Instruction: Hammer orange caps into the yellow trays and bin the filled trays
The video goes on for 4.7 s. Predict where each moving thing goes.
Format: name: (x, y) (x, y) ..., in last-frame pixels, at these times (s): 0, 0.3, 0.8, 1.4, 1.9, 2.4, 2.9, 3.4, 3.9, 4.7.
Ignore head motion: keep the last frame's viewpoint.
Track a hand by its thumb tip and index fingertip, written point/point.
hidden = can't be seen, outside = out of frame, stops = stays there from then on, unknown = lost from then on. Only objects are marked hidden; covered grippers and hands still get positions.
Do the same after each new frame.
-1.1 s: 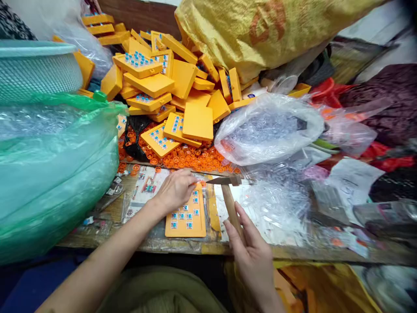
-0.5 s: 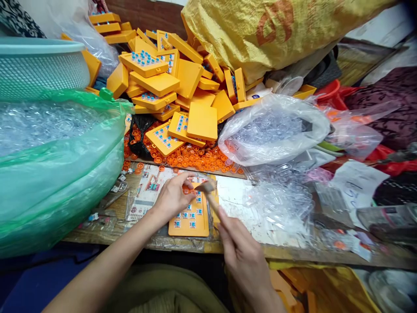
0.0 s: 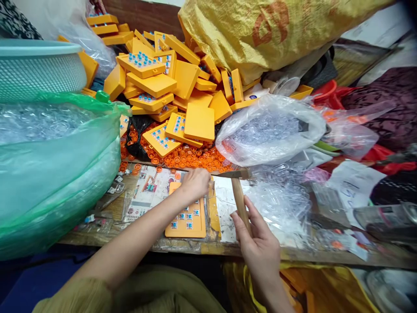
wooden-handled hammer: (239, 198) (237, 202) (222, 211) (222, 208) (215, 207) (215, 207) (219, 202) (219, 203) (233, 211) (236, 217)
orange cap: hidden hidden hidden hidden hidden hidden hidden (170, 183) (203, 198) (202, 200)
left hand: (206, 184)/(209, 188) (203, 178)/(214, 173) (198, 193)/(204, 171) (198, 194)/(191, 163) (197, 195)/(192, 164) (192, 198)/(191, 165) (181, 179)/(184, 174) (171, 183)/(175, 184) (203, 201)/(208, 182) (174, 179)/(178, 177)
right hand: (236, 216)/(243, 199) (234, 221)/(240, 204) (224, 230)/(223, 209) (225, 232)/(227, 209) (224, 231)/(218, 208) (224, 230)/(218, 207) (207, 222)/(220, 199) (206, 223)/(221, 199) (235, 236)/(237, 214) (239, 242)/(238, 221)

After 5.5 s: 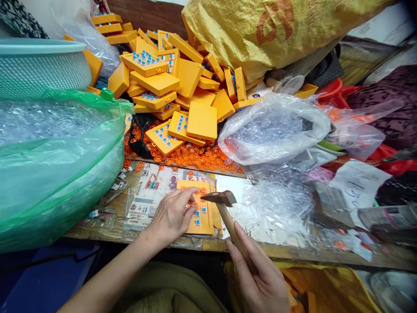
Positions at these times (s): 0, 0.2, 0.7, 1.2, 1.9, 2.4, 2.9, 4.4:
wooden-handled hammer: (229, 222) (219, 221) (222, 226) (240, 224) (205, 230) (226, 224) (226, 230) (234, 233)
orange cap: hidden hidden hidden (173, 184) (183, 211) stops
left hand: (193, 206)/(200, 193) (191, 206)/(195, 190) (189, 196)/(192, 184) (173, 187)/(176, 187) (181, 215)/(187, 198) (164, 170)/(167, 170) (182, 202)/(189, 191) (198, 216)/(206, 203)
right hand: (232, 248)/(233, 224) (227, 247)/(221, 222) (229, 249)/(224, 225) (238, 248)/(243, 228) (220, 258)/(212, 233) (228, 249)/(230, 226) (229, 256)/(231, 233) (237, 259)/(237, 234)

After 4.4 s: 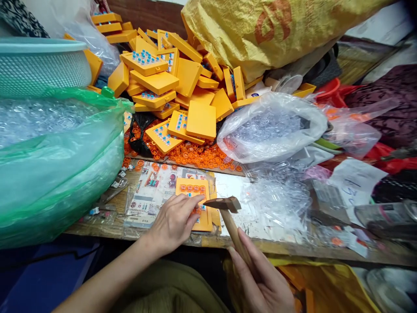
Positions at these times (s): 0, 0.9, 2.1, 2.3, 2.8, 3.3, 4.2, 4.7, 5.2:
wooden-handled hammer: (233, 230) (234, 229) (215, 239) (205, 239) (205, 236) (258, 193) (227, 189) (240, 201) (252, 227)
yellow plastic tray: (195, 205) (195, 205) (195, 205) (195, 205) (195, 205) (198, 205) (203, 205) stops
orange cap: hidden (156, 168) (181, 219) (181, 219) (181, 217) (190, 218) (190, 218) (190, 218) hidden
left hand: (197, 213)/(205, 200) (157, 166)/(159, 165) (178, 221)/(181, 199) (178, 221)/(181, 199) (180, 220)/(177, 197) (186, 228)/(180, 189) (202, 208)/(211, 203) (194, 197)/(198, 194) (194, 195)/(198, 180)
right hand: (235, 255)/(236, 230) (236, 253)/(237, 230) (225, 267)/(219, 242) (218, 267)/(207, 240) (219, 265)/(209, 237) (246, 206)/(249, 199) (219, 208)/(218, 202) (238, 211)/(239, 199) (205, 193)/(206, 192)

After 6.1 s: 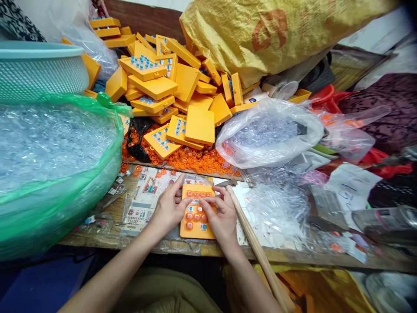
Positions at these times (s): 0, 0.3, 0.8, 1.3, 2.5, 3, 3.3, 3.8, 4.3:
yellow plastic tray: (198, 210) (200, 211) (201, 215) (197, 211) (190, 202) (187, 199) (185, 200) (187, 205) (191, 211)
clear plastic cover: hidden hidden hidden (237, 179) (196, 220) hidden hidden hidden hidden
left hand: (190, 198)/(184, 176) (203, 207)/(183, 182) (196, 207)/(193, 197) (195, 210)/(185, 189) (200, 234)/(172, 180) (198, 223)/(163, 182) (197, 216)/(170, 185) (199, 219)/(172, 186) (200, 226)/(177, 193)
right hand: (203, 199)/(202, 200) (211, 201)/(209, 200) (225, 169)/(228, 165) (247, 174)/(241, 175) (209, 219)/(204, 219) (206, 219)/(215, 202) (202, 206)/(204, 195) (249, 143)/(249, 144) (248, 144)/(244, 142)

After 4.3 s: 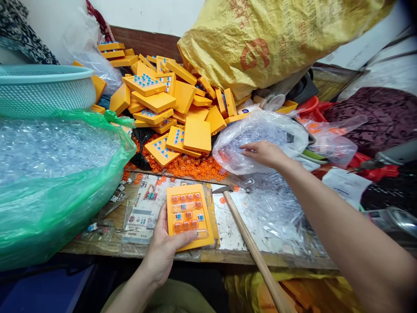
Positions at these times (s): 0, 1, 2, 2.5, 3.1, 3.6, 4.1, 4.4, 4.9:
yellow plastic tray: (190, 216) (191, 218) (192, 218) (181, 219) (167, 223) (178, 222) (187, 228) (186, 231) (183, 225)
left hand: (198, 230)/(177, 199) (198, 233)/(177, 200) (201, 236)/(172, 202) (185, 236)/(161, 204) (172, 237)/(154, 203) (152, 213)/(158, 201) (163, 222)/(166, 204) (161, 225)/(161, 206) (158, 215)/(157, 203)
right hand: (242, 151)/(239, 150) (216, 203)/(204, 200) (205, 228)/(207, 223) (187, 226)/(192, 204) (82, 154)/(88, 165) (167, 220)/(164, 218) (173, 232)/(194, 208) (177, 237)/(202, 186) (178, 237)/(176, 227)

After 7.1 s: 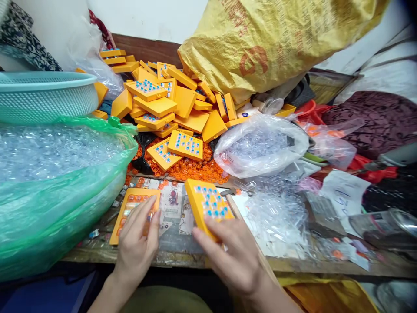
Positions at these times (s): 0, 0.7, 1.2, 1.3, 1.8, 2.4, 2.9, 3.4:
wooden-handled hammer: (235, 209) (235, 209) (248, 215) (243, 216) (221, 217) (245, 216) (231, 218) (251, 210)
yellow plastic tray: (135, 216) (145, 213) stops
yellow plastic tray: (210, 209) (206, 223) stops
left hand: (157, 213)/(158, 196) (197, 179)/(199, 175) (195, 206)/(199, 205) (195, 206)/(198, 205) (196, 207)/(195, 209) (198, 197)/(204, 198) (200, 205)/(205, 205) (204, 193)/(205, 193)
right hand: (209, 234)/(197, 227) (231, 246)/(223, 239) (247, 228)/(245, 213) (244, 233)/(242, 215) (239, 235)/(221, 214) (242, 231)/(244, 214) (239, 233)/(234, 212) (246, 224)/(252, 205)

